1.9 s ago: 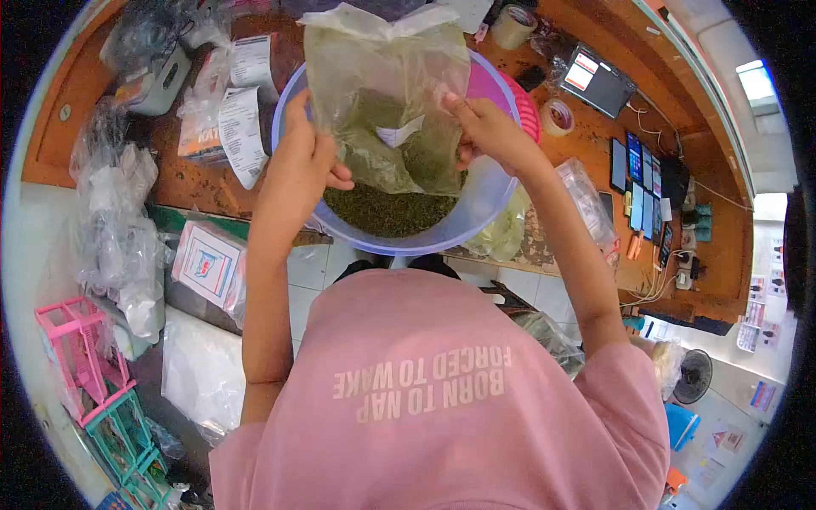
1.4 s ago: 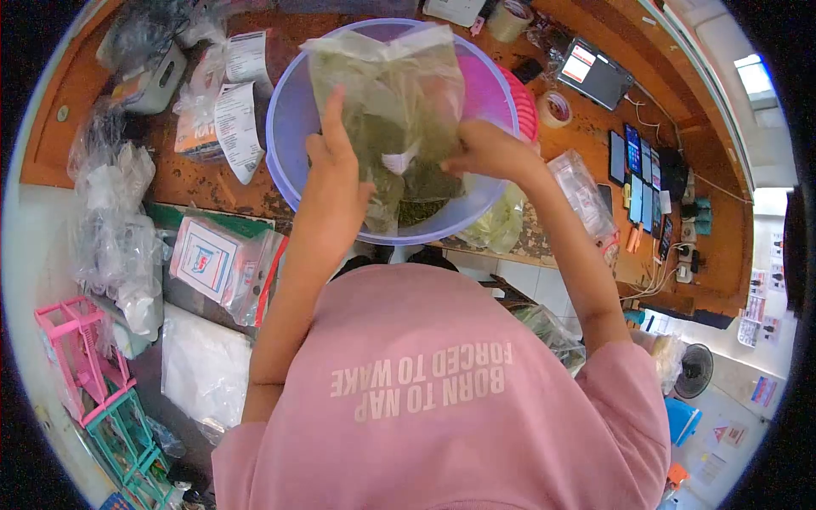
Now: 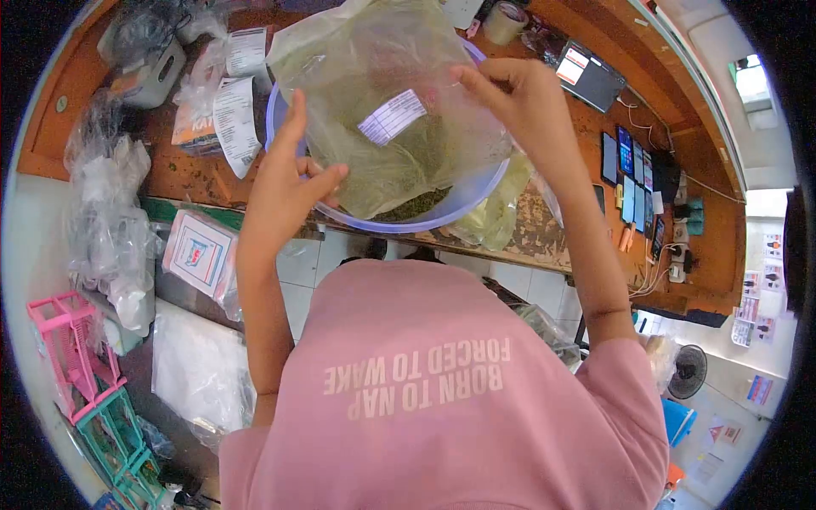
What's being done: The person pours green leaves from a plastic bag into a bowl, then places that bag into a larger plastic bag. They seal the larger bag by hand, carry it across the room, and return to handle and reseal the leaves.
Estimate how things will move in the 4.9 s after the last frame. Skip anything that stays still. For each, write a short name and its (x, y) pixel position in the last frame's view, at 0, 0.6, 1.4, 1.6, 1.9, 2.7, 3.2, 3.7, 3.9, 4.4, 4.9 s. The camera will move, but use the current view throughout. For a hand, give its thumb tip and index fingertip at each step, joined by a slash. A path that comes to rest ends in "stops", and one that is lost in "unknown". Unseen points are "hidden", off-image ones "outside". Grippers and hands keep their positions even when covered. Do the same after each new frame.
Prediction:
near-empty green-stained plastic bag: (383, 108) (569, 100) (508, 180) (493, 179) stops
large blue plastic bowl: (389, 127) (389, 127) (389, 127) (389, 127) (389, 124) (372, 114) (366, 118) stops
plastic bag packed with green leaves: hidden hidden hidden hidden hidden hidden hidden hidden hidden (548, 356) (587, 377)
large clear plastic sack: (551, 331) (551, 331) (551, 331) (551, 331) (551, 331) (551, 331) (551, 331) (532, 358) (539, 364) (549, 365) (555, 353)
left hand: (342, 172)/(303, 98) (279, 132)/(246, 95) (303, 129)/(286, 99) (522, 150)/(520, 105) (275, 127)/(258, 132) (230, 110)/(217, 101) (501, 341)/(512, 321) (497, 374)/(503, 366) (489, 366)/(495, 361) (513, 373)/(516, 364) (579, 352)/(573, 351)
right hand: (459, 75)/(470, 76) (652, 104)/(640, 89) (469, 187)/(474, 180) (523, 201)/(517, 195) (522, 149)/(508, 155) (515, 155)/(503, 157) (617, 376)/(608, 350) (516, 370)/(516, 366) (555, 381)/(555, 383) (538, 364)/(552, 369) (582, 407)/(587, 390)

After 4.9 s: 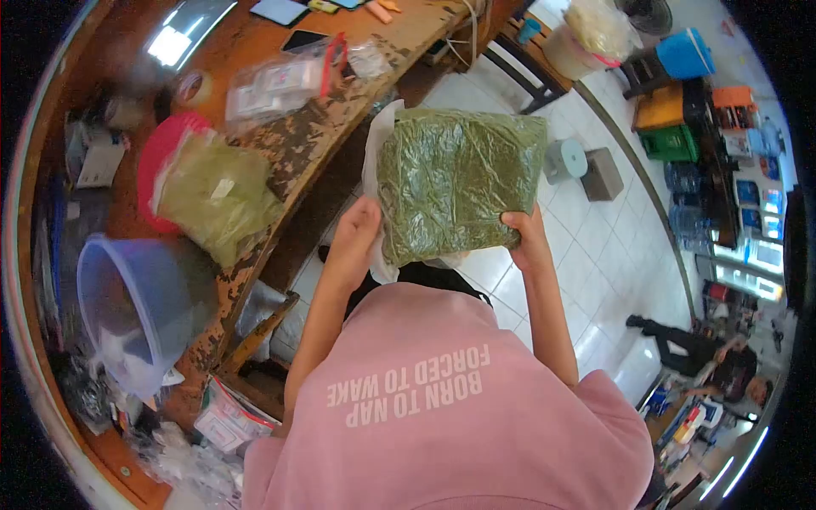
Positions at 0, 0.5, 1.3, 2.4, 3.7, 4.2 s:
plastic bag packed with green leaves: (456, 185) (253, 208) (216, 175) (221, 130) (220, 150) (218, 148)
large clear plastic sack: (451, 175) (433, 165) stops
left hand: (372, 205)/(391, 196) (168, 244)/(177, 247) (180, 179)/(184, 173) (189, 108)/(198, 110) (228, 188)/(218, 179) (225, 179)/(214, 169)
right hand: (503, 216)/(502, 178) (333, 227)/(344, 186) (246, 118)/(232, 117) (228, 63)/(217, 65) (249, 130)/(239, 145) (243, 129)/(237, 142)

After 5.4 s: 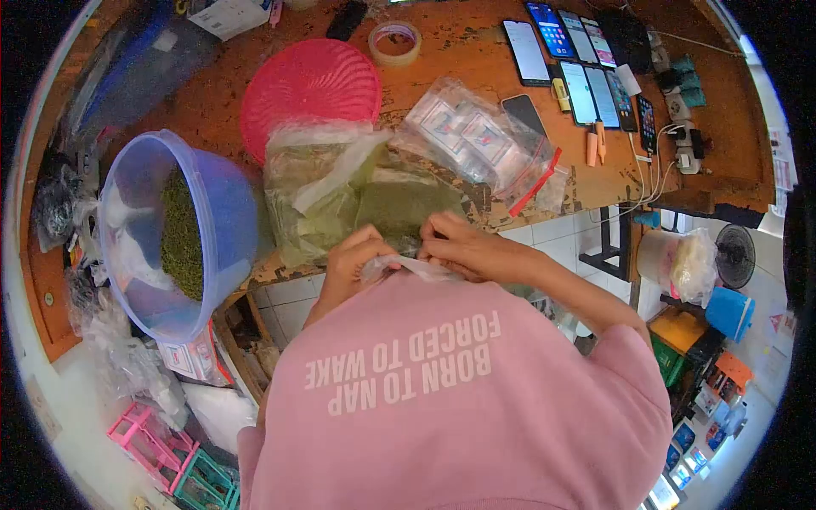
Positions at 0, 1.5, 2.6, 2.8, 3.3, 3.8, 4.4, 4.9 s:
plastic bag packed with green leaves: (405, 214) (408, 236) (412, 232) (411, 228) (412, 223) (409, 215) stops
left hand: (399, 272)/(397, 261) (403, 278)/(395, 274) (408, 277)/(397, 275) (410, 268)/(399, 267) (405, 260)/(396, 260) (406, 257)/(399, 256) (399, 246)/(389, 249) (401, 245)/(393, 233)
right hand: (447, 271)/(431, 262) (445, 279)/(436, 262) (432, 262)/(443, 262) (430, 255)/(436, 249) (427, 250)/(424, 253) (435, 253)/(438, 256) (459, 221)/(458, 226) (421, 243)/(424, 232)

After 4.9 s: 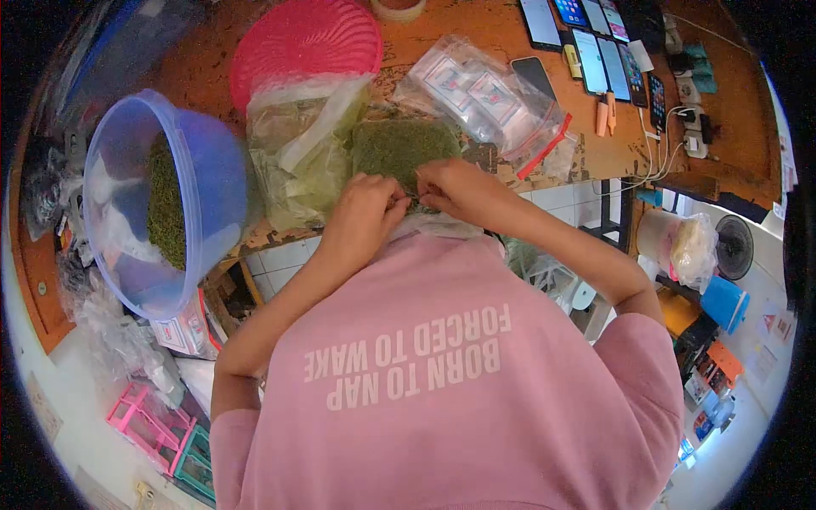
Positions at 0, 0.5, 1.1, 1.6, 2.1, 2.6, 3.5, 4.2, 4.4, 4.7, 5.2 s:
plastic bag packed with green leaves: (407, 168) (410, 168) (412, 152) (404, 157) (406, 158) (413, 168) (410, 157) (410, 161) (410, 160) (408, 160) (408, 153)
left hand: (404, 204)/(395, 191) (390, 209)/(381, 208) (404, 189)/(383, 193) (390, 192)/(378, 192) (377, 185)/(362, 188) (392, 162)/(379, 157) (391, 156)/(384, 151) (383, 154)/(383, 152) (382, 150)/(381, 150) (385, 148)/(379, 145) (364, 160)/(356, 158)
right hand: (425, 203)/(429, 190) (442, 190)/(449, 194) (414, 192)/(418, 178) (420, 170)/(428, 163) (420, 153)/(432, 147) (407, 167)/(409, 156) (415, 148)/(407, 141) (411, 156)/(415, 161) (434, 121)/(427, 144) (401, 160)/(405, 142) (426, 128)/(434, 125)

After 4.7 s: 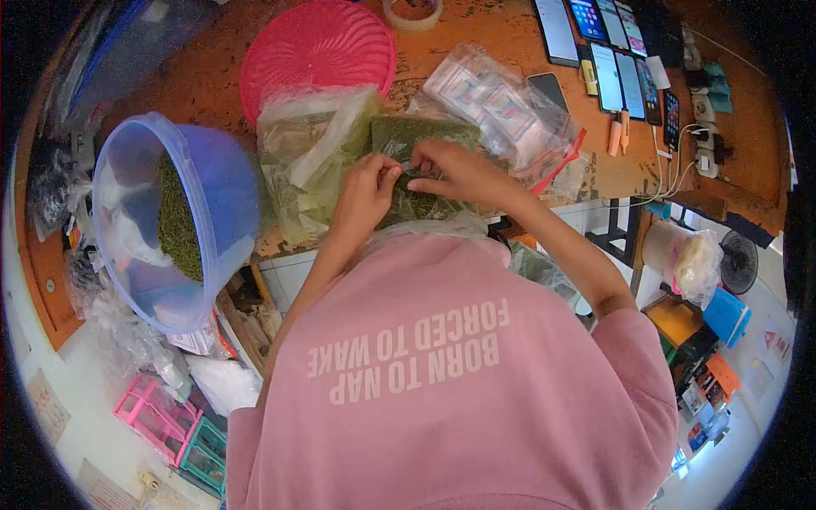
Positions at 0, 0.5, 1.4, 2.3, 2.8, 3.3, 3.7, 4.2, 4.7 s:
plastic bag packed with green leaves: (421, 185) (420, 176) (417, 179) (136, 327) (110, 309) (104, 332) (105, 333) (110, 267) (76, 316)
left hand: (398, 171)/(392, 167) (377, 181)/(369, 178) (408, 233)/(363, 174) (194, 338)/(101, 374) (149, 314)/(115, 349) (136, 314)/(88, 319) (123, 313)/(94, 300) (115, 314)/(92, 318) (75, 328)/(62, 325)
right hand: (413, 186)/(419, 166) (439, 151)/(448, 147) (467, 159)/(458, 164) (39, 205)/(45, 246) (52, 247)/(56, 254) (47, 320)/(54, 334) (43, 333)/(48, 346) (99, 178)/(97, 186) (127, 200)/(142, 194)

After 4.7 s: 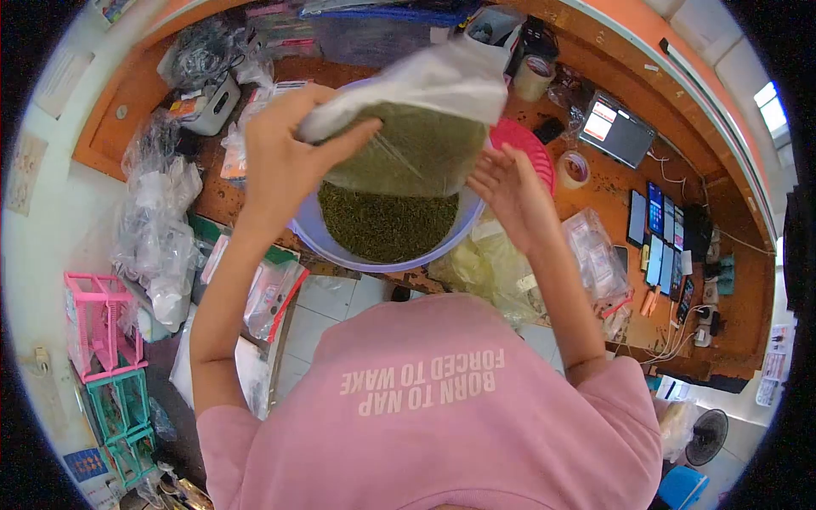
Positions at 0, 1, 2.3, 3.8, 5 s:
plastic bag packed with green leaves: (408, 127) (374, 165) (393, 175) (386, 172) (381, 166)
left hand: (370, 129)/(344, 105) (342, 118)/(303, 114) (339, 161)/(350, 153) (369, 194)/(361, 177) (338, 196)/(323, 194)
right hand: (510, 145)/(479, 148) (399, 164)/(412, 129) (424, 123)/(419, 119) (430, 150)/(435, 138) (423, 178)/(420, 163)

